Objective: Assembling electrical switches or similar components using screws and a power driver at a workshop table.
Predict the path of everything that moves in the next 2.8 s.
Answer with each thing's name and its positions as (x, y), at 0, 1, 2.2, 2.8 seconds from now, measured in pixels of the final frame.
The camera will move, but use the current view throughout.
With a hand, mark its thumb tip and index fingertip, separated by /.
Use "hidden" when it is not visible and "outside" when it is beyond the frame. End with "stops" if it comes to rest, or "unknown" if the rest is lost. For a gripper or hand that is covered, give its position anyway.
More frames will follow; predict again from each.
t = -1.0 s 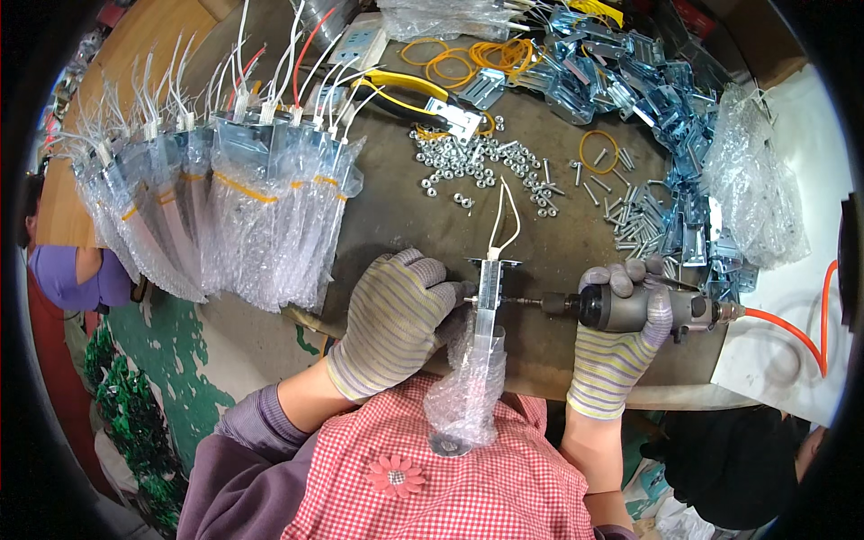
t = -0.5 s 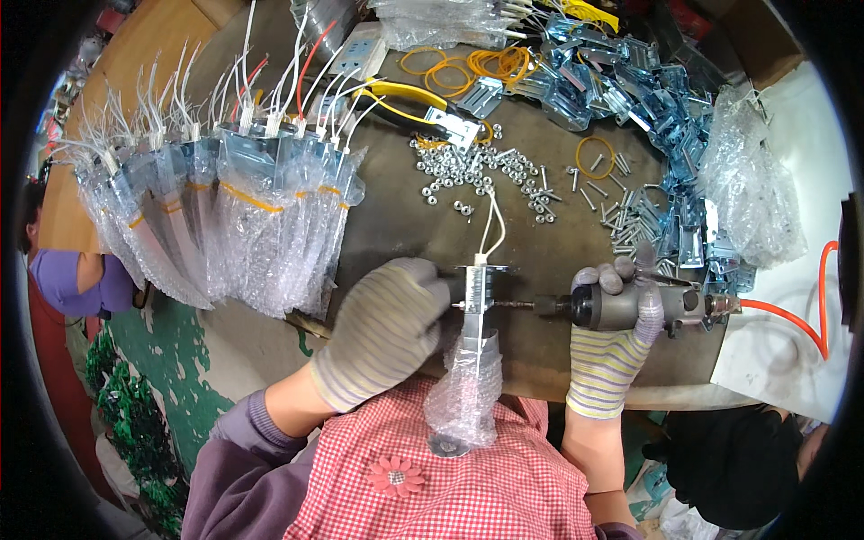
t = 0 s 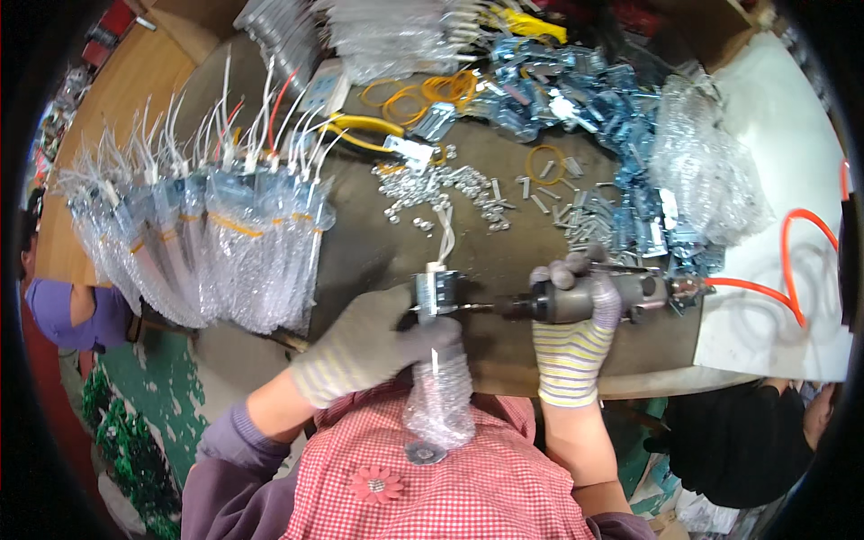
bubble-wrapped metal component with white wires: (439, 362) (475, 330) (449, 259) (435, 234)
pneumatic screwdriver with orange hose: (603, 297) (683, 296) (661, 305) (661, 305)
left hand: (449, 329)/(436, 311) (465, 351)/(458, 287) (412, 296)/(403, 218) (388, 258)/(418, 224)
right hand: (603, 281)/(597, 248) (605, 313)/(641, 275) (425, 338)/(447, 286) (440, 309)/(439, 294)

